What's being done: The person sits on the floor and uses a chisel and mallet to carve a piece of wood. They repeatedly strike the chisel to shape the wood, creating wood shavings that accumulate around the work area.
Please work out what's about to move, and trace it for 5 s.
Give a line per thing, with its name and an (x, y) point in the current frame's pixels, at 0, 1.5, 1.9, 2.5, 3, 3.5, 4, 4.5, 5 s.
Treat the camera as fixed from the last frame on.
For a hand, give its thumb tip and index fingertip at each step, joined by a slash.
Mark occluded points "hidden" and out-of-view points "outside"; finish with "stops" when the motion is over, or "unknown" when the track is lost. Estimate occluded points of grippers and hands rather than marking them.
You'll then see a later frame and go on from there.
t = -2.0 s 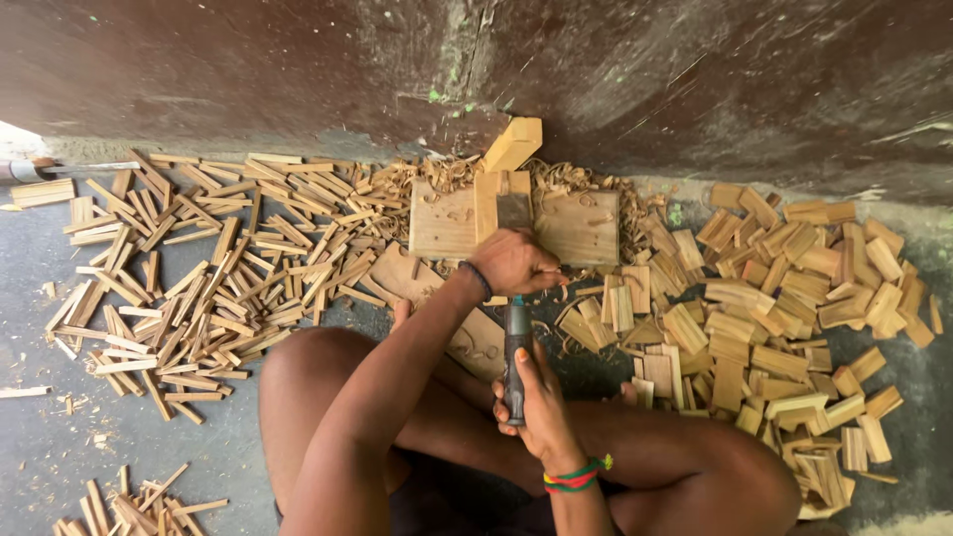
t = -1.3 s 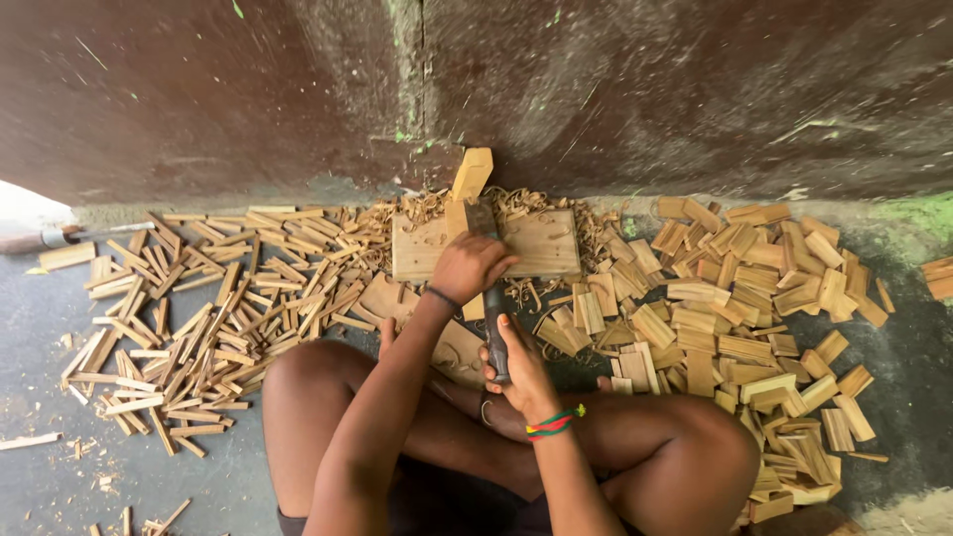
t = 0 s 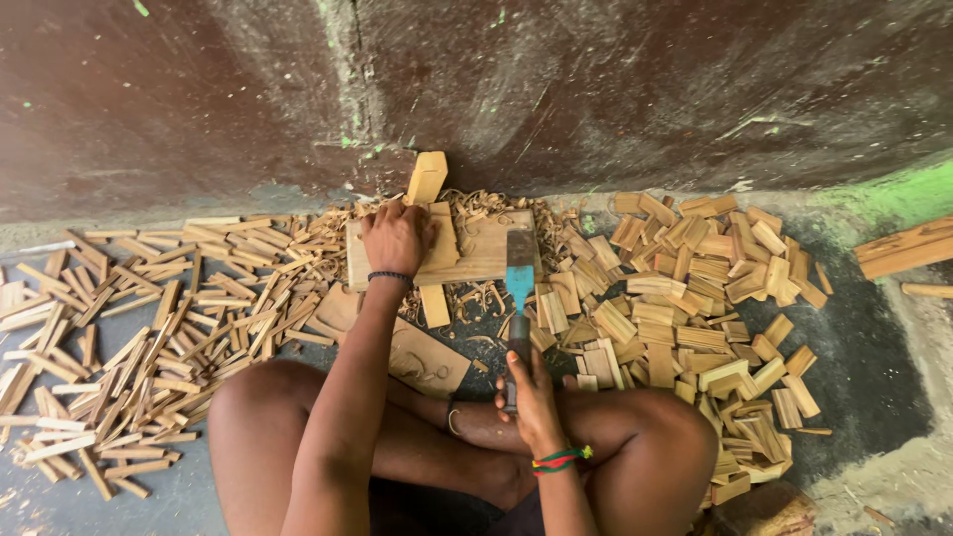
wide chisel with teal neck and dark handle: (520, 316) (525, 316) (529, 318) (542, 336) (505, 352) (504, 354) (504, 352) (485, 351) (479, 330)
left hand: (433, 223)/(421, 220) (448, 255)/(439, 241) (448, 253)/(445, 239) (519, 296)/(500, 241) (545, 321)/(531, 312) (544, 324)/(528, 314) (541, 315)/(513, 319) (527, 311)/(499, 318) (529, 292)/(508, 297)
right hand: (510, 354)/(512, 347) (512, 357)/(517, 357) (524, 368)/(526, 350) (547, 391)/(564, 353) (525, 411)/(533, 367) (537, 404)/(531, 369) (529, 404)/(531, 368) (496, 408)/(508, 371) (481, 378)/(497, 343)

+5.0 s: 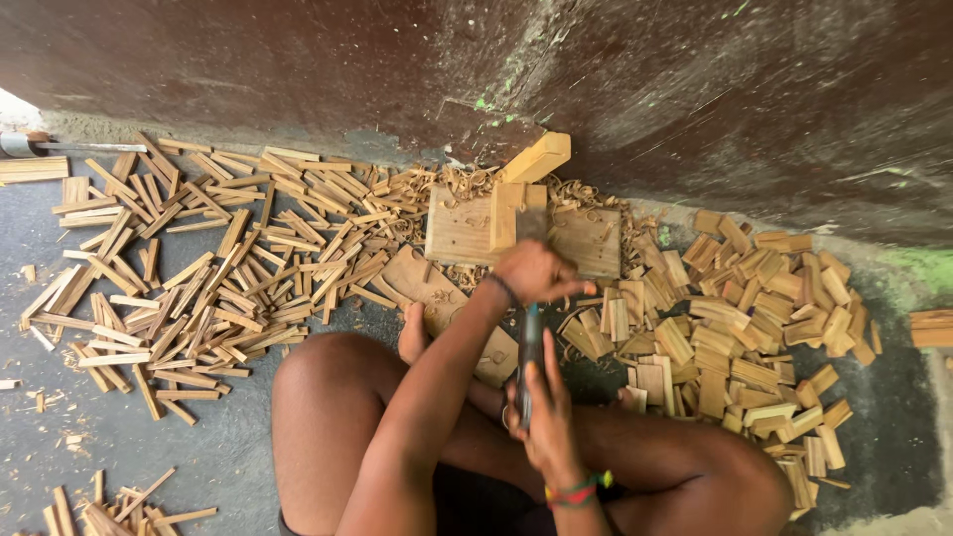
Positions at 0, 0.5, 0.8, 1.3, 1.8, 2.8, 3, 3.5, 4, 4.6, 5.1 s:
wide chisel with teal neck and dark handle: (532, 316) (531, 289) (584, 291) (578, 320) (600, 330) (556, 341) (551, 340) (546, 340) (542, 325) (533, 287) (586, 318)
left hand: (591, 288)/(564, 288) (589, 260)/(568, 258) (556, 258)/(532, 245) (511, 252)/(499, 195) (517, 234)/(506, 192) (602, 316)/(582, 307) (595, 312)/(577, 307) (591, 311)/(558, 307) (587, 294)/(556, 292) (578, 253)/(562, 251) (530, 234)/(523, 200)
right hand: (529, 365)/(545, 332) (537, 336)/(548, 305) (600, 350)/(600, 312) (577, 367)/(590, 337) (597, 375)/(611, 345) (575, 398)/(578, 357) (571, 396)/(573, 357) (552, 399)/(563, 360) (546, 380)/(558, 343) (541, 334)/(547, 304) (584, 359)/(598, 332)

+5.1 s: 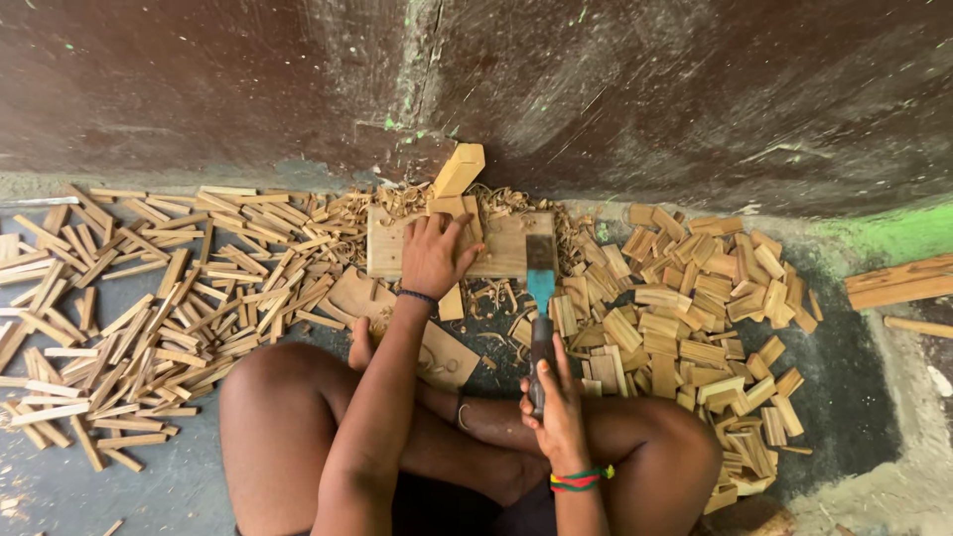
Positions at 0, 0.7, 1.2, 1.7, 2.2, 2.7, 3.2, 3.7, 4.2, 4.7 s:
wide chisel with teal neck and dark handle: (542, 322) (530, 321) (530, 322) (531, 324) (533, 329) (528, 356) (516, 351) (512, 350) (496, 347) (493, 300)
left hand: (477, 246)/(467, 214) (475, 255)/(464, 233) (468, 248)/(465, 227) (477, 249)/(472, 226) (467, 252)/(448, 204) (570, 337)/(548, 329) (552, 325)/(533, 319) (543, 319)/(526, 316) (530, 315)/(498, 317) (534, 277)/(518, 273)
right hand: (542, 362)/(556, 333) (525, 367)/(544, 335) (529, 366)/(546, 336) (531, 370)/(545, 337) (535, 375)/(547, 342) (552, 409)/(550, 369) (547, 401)/(540, 364) (540, 401)/(534, 362) (509, 396)/(514, 358) (509, 347)/(512, 314)

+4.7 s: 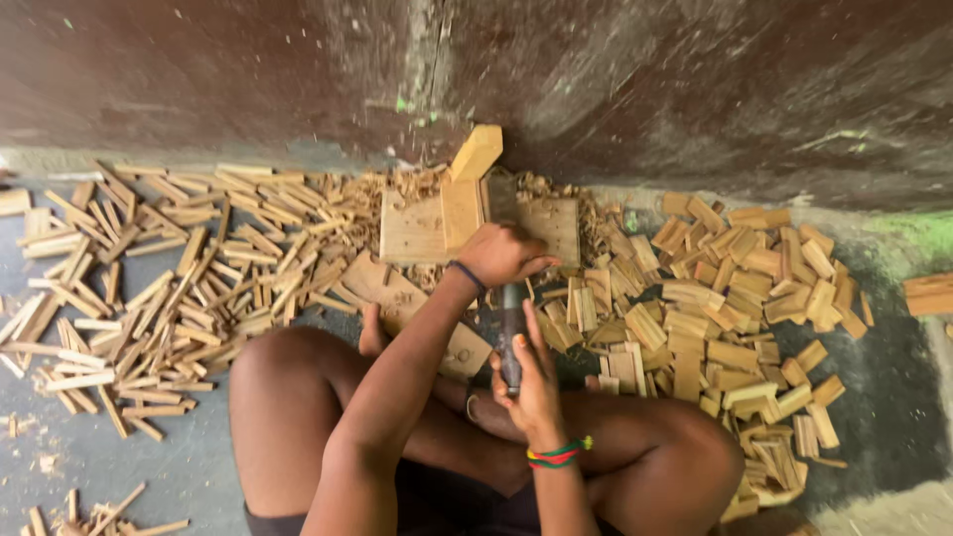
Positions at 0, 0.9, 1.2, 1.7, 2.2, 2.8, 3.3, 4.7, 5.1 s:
wide chisel with teal neck and dark handle: (509, 287) (513, 338) (520, 338) (515, 338) (502, 332) (499, 329) (503, 324) (509, 293) (534, 301)
left hand: (553, 266)/(537, 260) (553, 314)/(540, 310) (562, 315)/(547, 310) (555, 305)/(536, 305) (548, 304)/(514, 303) (545, 305)/(514, 300) (550, 301)/(519, 299) (543, 271)/(540, 269) (586, 277)/(571, 269)
right hand: (523, 337)/(529, 303) (537, 390)/(534, 349) (542, 392)/(541, 350) (534, 395)/(536, 352) (508, 385)/(521, 345) (506, 383)/(518, 343) (509, 375)/(522, 338) (521, 341)/(527, 308) (546, 352)/(552, 315)

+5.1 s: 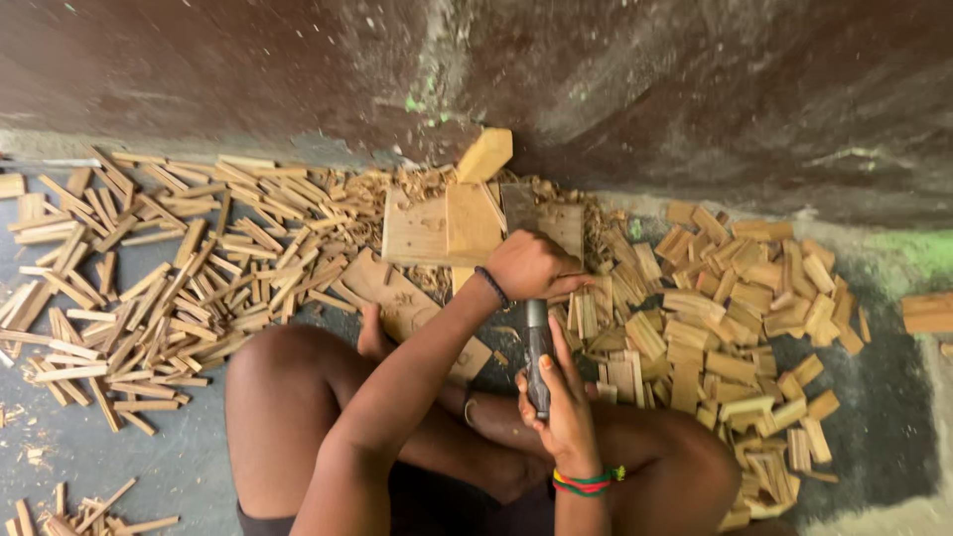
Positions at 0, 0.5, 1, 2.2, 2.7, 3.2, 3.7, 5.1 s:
wide chisel with teal neck and dark handle: (535, 305) (511, 315) (604, 310) (522, 322) (499, 319) (497, 313) (501, 286) (560, 314)
left hand: (588, 283)/(573, 274) (560, 285)/(532, 288) (513, 244)/(485, 197) (532, 278)/(517, 231) (534, 285)/(526, 278) (533, 279)/(524, 271) (530, 245)/(517, 242) (487, 238)/(486, 216)
right hand: (545, 357)/(553, 319) (527, 366)/(532, 328) (601, 359)/(616, 326) (541, 375)/(542, 336) (511, 373)/(520, 336) (502, 362)/(515, 326) (518, 331)/(520, 299) (558, 360)/(572, 330)

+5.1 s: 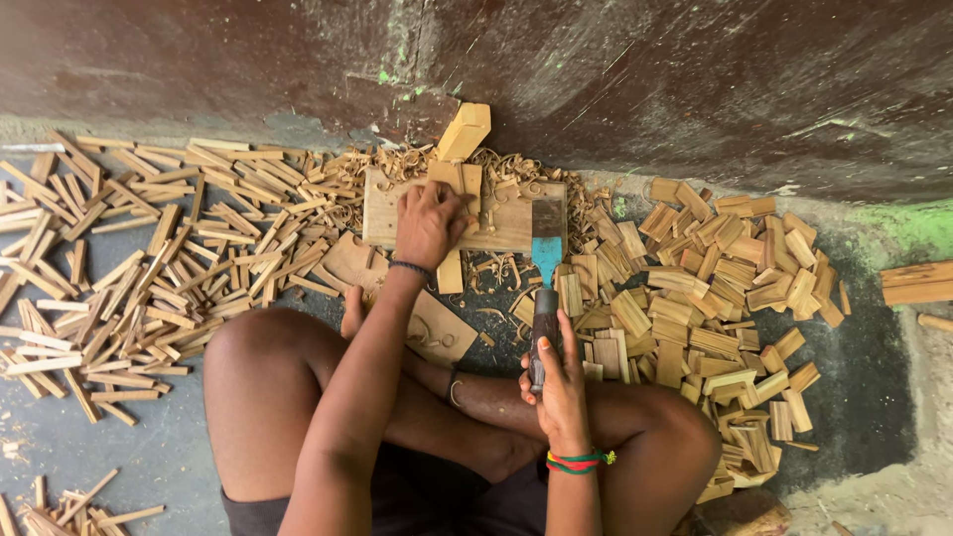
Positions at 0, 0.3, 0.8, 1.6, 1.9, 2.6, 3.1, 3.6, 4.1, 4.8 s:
wide chisel with teal neck and dark handle: (546, 295) (546, 301) (540, 324) (506, 322) (505, 323) (497, 318) (492, 309) (492, 292) (495, 268) (507, 320)
left hand: (472, 220)/(470, 198) (463, 215)/(456, 172) (494, 231)/(461, 169) (556, 294)/(539, 284) (551, 286)/(517, 288) (544, 282)/(512, 282) (542, 274)/(517, 274) (541, 252)/(520, 251) (549, 233)/(529, 232) (557, 287)/(541, 281)
right hand: (544, 341)/(559, 311) (546, 346)/(560, 315) (539, 379)/(555, 341) (518, 379)/(528, 338) (513, 383)/(525, 340) (495, 378)/(514, 335) (490, 365)/(511, 326) (489, 339)/(509, 304) (507, 312)/(514, 280) (518, 380)/(528, 336)

